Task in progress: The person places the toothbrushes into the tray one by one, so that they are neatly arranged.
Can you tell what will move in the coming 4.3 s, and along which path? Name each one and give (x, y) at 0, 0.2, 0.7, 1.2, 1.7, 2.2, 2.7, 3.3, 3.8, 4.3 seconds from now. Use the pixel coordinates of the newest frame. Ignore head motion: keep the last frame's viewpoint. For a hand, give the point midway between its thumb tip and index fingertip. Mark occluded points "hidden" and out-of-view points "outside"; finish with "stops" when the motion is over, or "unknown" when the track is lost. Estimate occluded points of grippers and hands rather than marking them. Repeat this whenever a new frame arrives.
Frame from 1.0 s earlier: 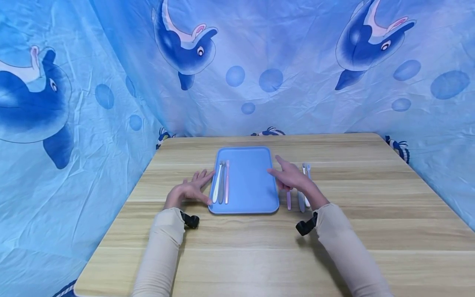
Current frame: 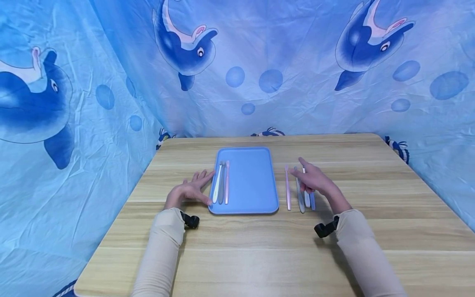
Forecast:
right hand: (292, 164) (295, 165) (298, 168) (301, 170) (304, 173) (307, 177) (310, 181) (313, 181) stops

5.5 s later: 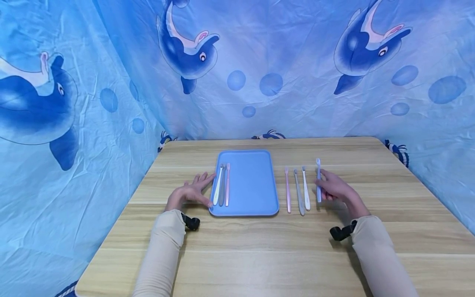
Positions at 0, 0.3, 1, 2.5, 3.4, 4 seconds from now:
light blue toothbrush: (318, 181) (317, 176) (310, 172) (288, 164) (277, 160) (270, 160)
right hand: (314, 176) (312, 173) (303, 168) (281, 160) (271, 155) (262, 156)

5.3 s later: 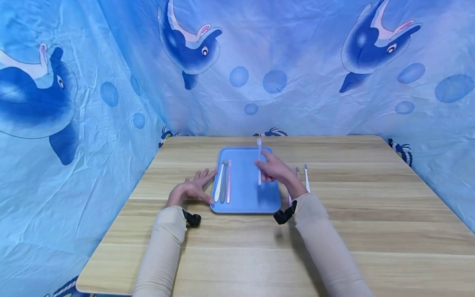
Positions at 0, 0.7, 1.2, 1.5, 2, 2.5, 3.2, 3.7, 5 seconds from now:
light blue toothbrush: (260, 162) (252, 164) (247, 167) (244, 170) (242, 172) (239, 174) (237, 179) (236, 181) (234, 182)
right hand: (251, 159) (246, 158) (242, 161) (240, 164) (237, 167) (234, 169) (232, 174) (231, 176) (229, 176)

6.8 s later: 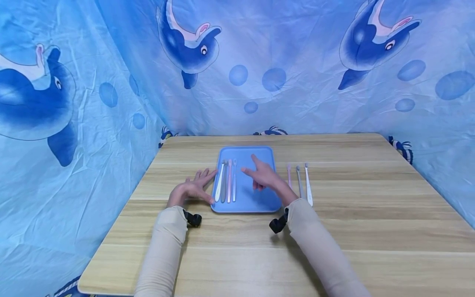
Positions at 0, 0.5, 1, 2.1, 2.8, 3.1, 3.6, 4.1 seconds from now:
right hand: (243, 161) (257, 159) (271, 161) (295, 167) (303, 174) (303, 179) stops

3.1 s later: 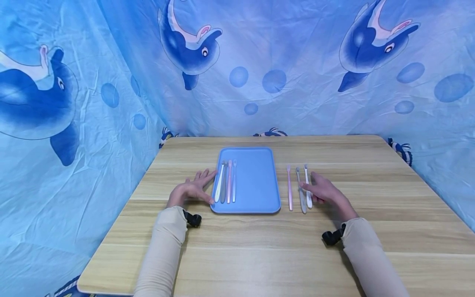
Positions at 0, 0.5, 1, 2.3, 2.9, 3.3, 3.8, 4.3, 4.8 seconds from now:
white toothbrush: (308, 186) (308, 186) (308, 186) (312, 186) (311, 185) (313, 185) (312, 183) (308, 178) (301, 172)
right hand: (303, 180) (304, 183) (305, 182) (306, 183) (304, 183) (308, 181) (306, 179) (303, 174) (294, 170)

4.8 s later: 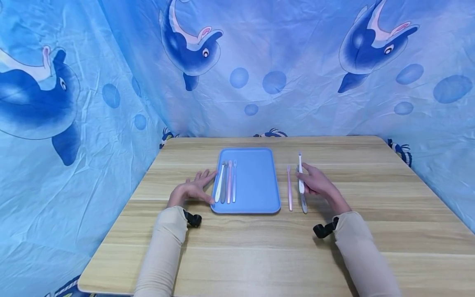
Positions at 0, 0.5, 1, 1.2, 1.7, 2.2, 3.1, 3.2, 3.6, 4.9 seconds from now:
white toothbrush: (301, 172) (292, 168) (285, 166) (282, 165) (274, 163) (267, 163) (258, 163) (257, 164) (254, 165) (245, 170)
right hand: (294, 170) (284, 167) (278, 162) (277, 161) (268, 160) (259, 160) (251, 159) (250, 159) (247, 160) (238, 166)

